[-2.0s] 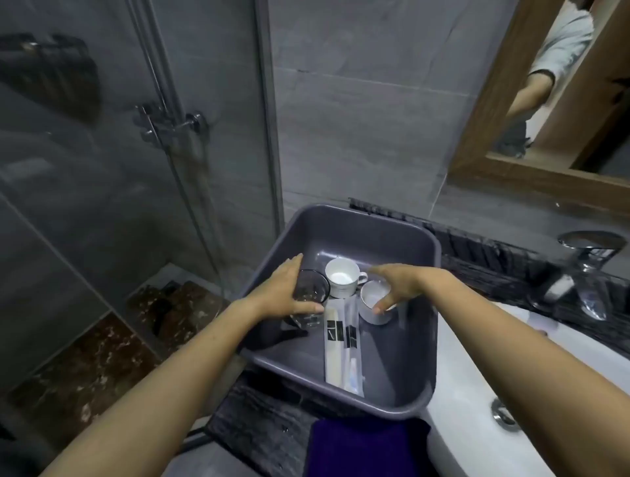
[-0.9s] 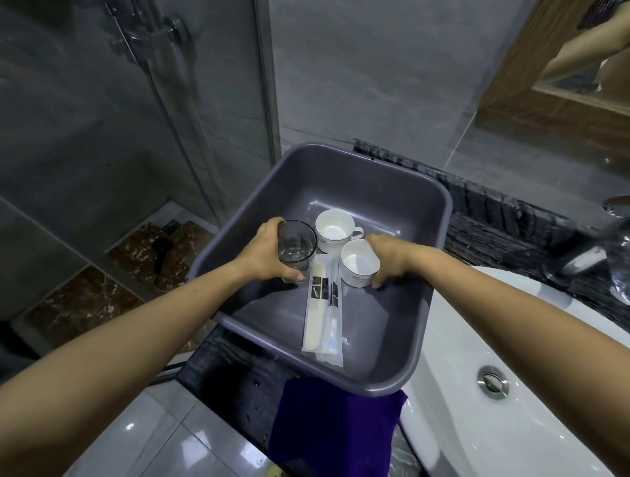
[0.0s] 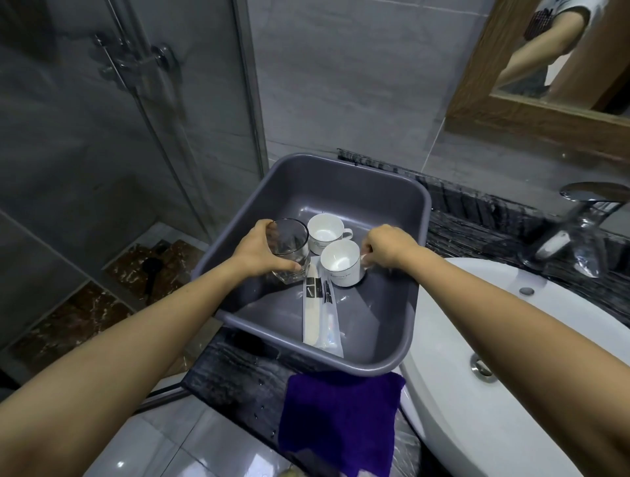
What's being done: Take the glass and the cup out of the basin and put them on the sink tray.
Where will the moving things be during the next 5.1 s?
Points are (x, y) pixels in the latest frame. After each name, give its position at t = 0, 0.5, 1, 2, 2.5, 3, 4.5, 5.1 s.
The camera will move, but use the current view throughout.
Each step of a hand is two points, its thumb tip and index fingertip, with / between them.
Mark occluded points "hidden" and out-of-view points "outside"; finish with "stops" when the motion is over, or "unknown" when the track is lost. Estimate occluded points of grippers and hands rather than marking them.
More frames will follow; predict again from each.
clear drinking glass: (289, 250) (296, 236) (426, 198) outside outside outside outside outside
white cup with handle: (342, 263) (354, 232) (575, 211) outside outside outside outside outside
left hand: (300, 269)/(275, 226) (308, 257)/(283, 207) (445, 231)/(413, 159) outside outside outside outside outside
right hand: (365, 261)/(368, 259) (377, 236)/(383, 242) (613, 234)/(605, 243) outside outside outside outside outside

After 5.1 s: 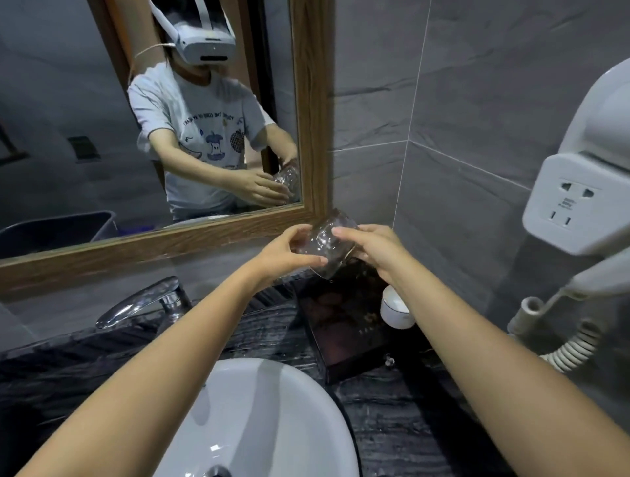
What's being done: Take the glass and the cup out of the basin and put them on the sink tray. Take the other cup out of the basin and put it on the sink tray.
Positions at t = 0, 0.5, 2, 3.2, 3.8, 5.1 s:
clear drinking glass: (328, 243) (332, 265) (328, 274) hidden hidden hidden
left hand: (330, 261)/(313, 228) (330, 285)/(312, 258) (322, 317)/(303, 290) outside outside outside
right hand: (332, 232)/(334, 234) (322, 267)/(341, 239) (320, 285)/(350, 258) outside outside outside

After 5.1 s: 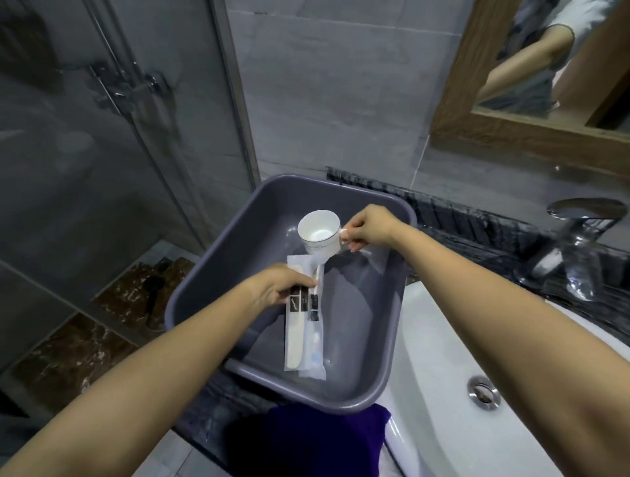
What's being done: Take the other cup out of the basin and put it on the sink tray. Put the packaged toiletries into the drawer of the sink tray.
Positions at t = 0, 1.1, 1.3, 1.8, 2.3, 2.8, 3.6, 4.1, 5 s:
white cup with handle: (320, 233) outside outside outside outside outside outside outside outside
packaged cream comb: (296, 320) outside outside outside outside outside outside outside outside
packaged toothbrush: (314, 322) outside outside outside outside outside outside outside outside
left hand: (315, 286)/(314, 278) outside outside outside outside outside outside outside outside
right hand: (343, 237)/(344, 239) outside outside outside outside outside outside outside outside

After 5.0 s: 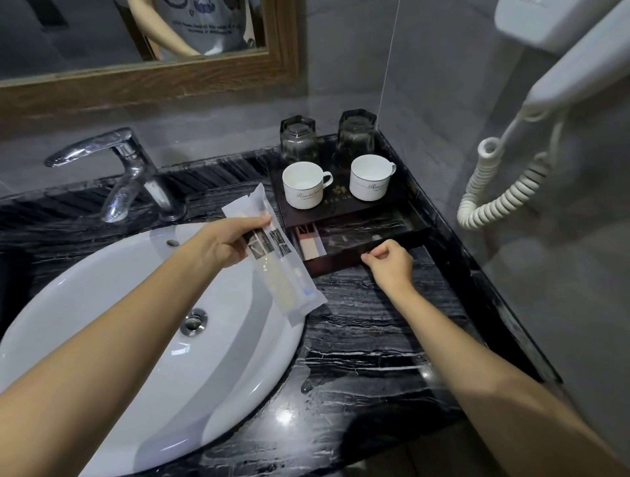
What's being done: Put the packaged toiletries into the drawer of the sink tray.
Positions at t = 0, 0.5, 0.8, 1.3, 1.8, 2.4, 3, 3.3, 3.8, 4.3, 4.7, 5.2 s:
packaged cream comb: (266, 259) (286, 264) (297, 266) (312, 260) (300, 257) (284, 256) (293, 251) (298, 249) (302, 251) (313, 243) (332, 243) (366, 244)
packaged toothbrush: (288, 256) (312, 266) (326, 268) (345, 258) (386, 256) (375, 242) (370, 235) (363, 229) (368, 233) (361, 213) stops
dark wooden tray drawer: (362, 246) (376, 263) (363, 252) stops
left hand: (272, 223)/(271, 222) (295, 228)/(294, 226) (308, 225)/(307, 224) (314, 223)/(317, 218) (297, 220)/(301, 219) (279, 222)/(283, 221) (288, 219)/(293, 218) (294, 217)/(298, 215) (298, 219)/(303, 218) (312, 206)/(317, 207) (308, 216)/(310, 204) (301, 218)/(296, 209)
right hand: (364, 254)/(372, 257) (376, 275)/(384, 278) (374, 268)/(380, 267) (344, 250)/(339, 253) (386, 250)/(386, 252) (379, 243)/(386, 244) (379, 240)/(388, 241) (363, 243)/(368, 222) (372, 241)/(382, 230) (322, 239)/(324, 253) (340, 249)/(338, 251) (367, 246)/(376, 244)

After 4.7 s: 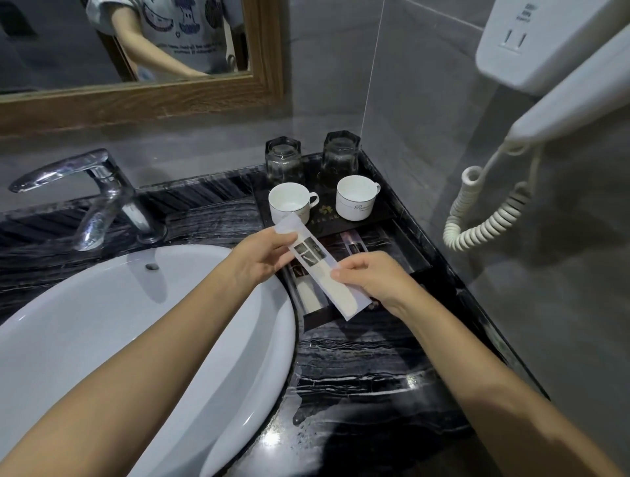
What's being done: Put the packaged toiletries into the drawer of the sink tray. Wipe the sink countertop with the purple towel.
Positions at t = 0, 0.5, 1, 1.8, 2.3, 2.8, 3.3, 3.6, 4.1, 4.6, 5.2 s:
packaged cream comb: (322, 268) (356, 266) (333, 268) (327, 267) (332, 265) (332, 265) (332, 265) hidden hidden hidden hidden
dark wooden tray drawer: (372, 258) (372, 258) (372, 258) (372, 258) (360, 283) (358, 277) (341, 247) (337, 243) (336, 243) (339, 241) (334, 244)
left hand: (297, 239)/(298, 227) (289, 240)/(283, 230) (287, 245)/(281, 245) (284, 247)/(280, 239) (284, 247)/(280, 238) (283, 245)/(278, 240) (280, 251)/(276, 250) (282, 248)/(278, 244) (282, 247)/(278, 236) (292, 257)/(279, 228) (198, 343)/(199, 300)
right hand: (331, 274)/(328, 275) (356, 268)/(364, 264) (344, 276)/(349, 273) (332, 276)/(325, 273) (368, 298)/(378, 298) (364, 291)/(368, 291) (342, 255)/(346, 253) (338, 246)/(342, 245) (336, 244)/(341, 244) (321, 244)/(339, 244) (254, 324)/(293, 280)

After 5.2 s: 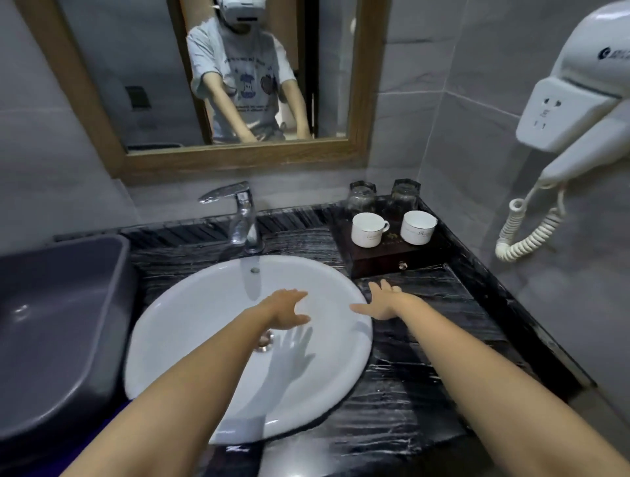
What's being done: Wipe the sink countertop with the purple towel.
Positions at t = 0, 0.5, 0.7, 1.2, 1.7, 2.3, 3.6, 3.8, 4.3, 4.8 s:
purple towel: (91, 433) (91, 433) (91, 433) outside (85, 476) (208, 352) (494, 330) (492, 348) (492, 356) (456, 311)
left hand: (308, 318)/(304, 289) (165, 405)/(180, 384) outside/(90, 444) outside/(41, 464) outside/(49, 473) (166, 353)/(184, 344) (471, 314)/(472, 304) (427, 313)/(419, 296) (381, 308)/(363, 286) (383, 307)/(362, 287)
right hand: (350, 307)/(374, 282) (211, 389)/(233, 372) (138, 438)/(161, 418) outside/(104, 438) (100, 460)/(99, 443) (222, 359)/(222, 349) (528, 335)/(526, 334) (501, 370)/(507, 366) (468, 340)/(474, 313) (436, 298)/(438, 276)

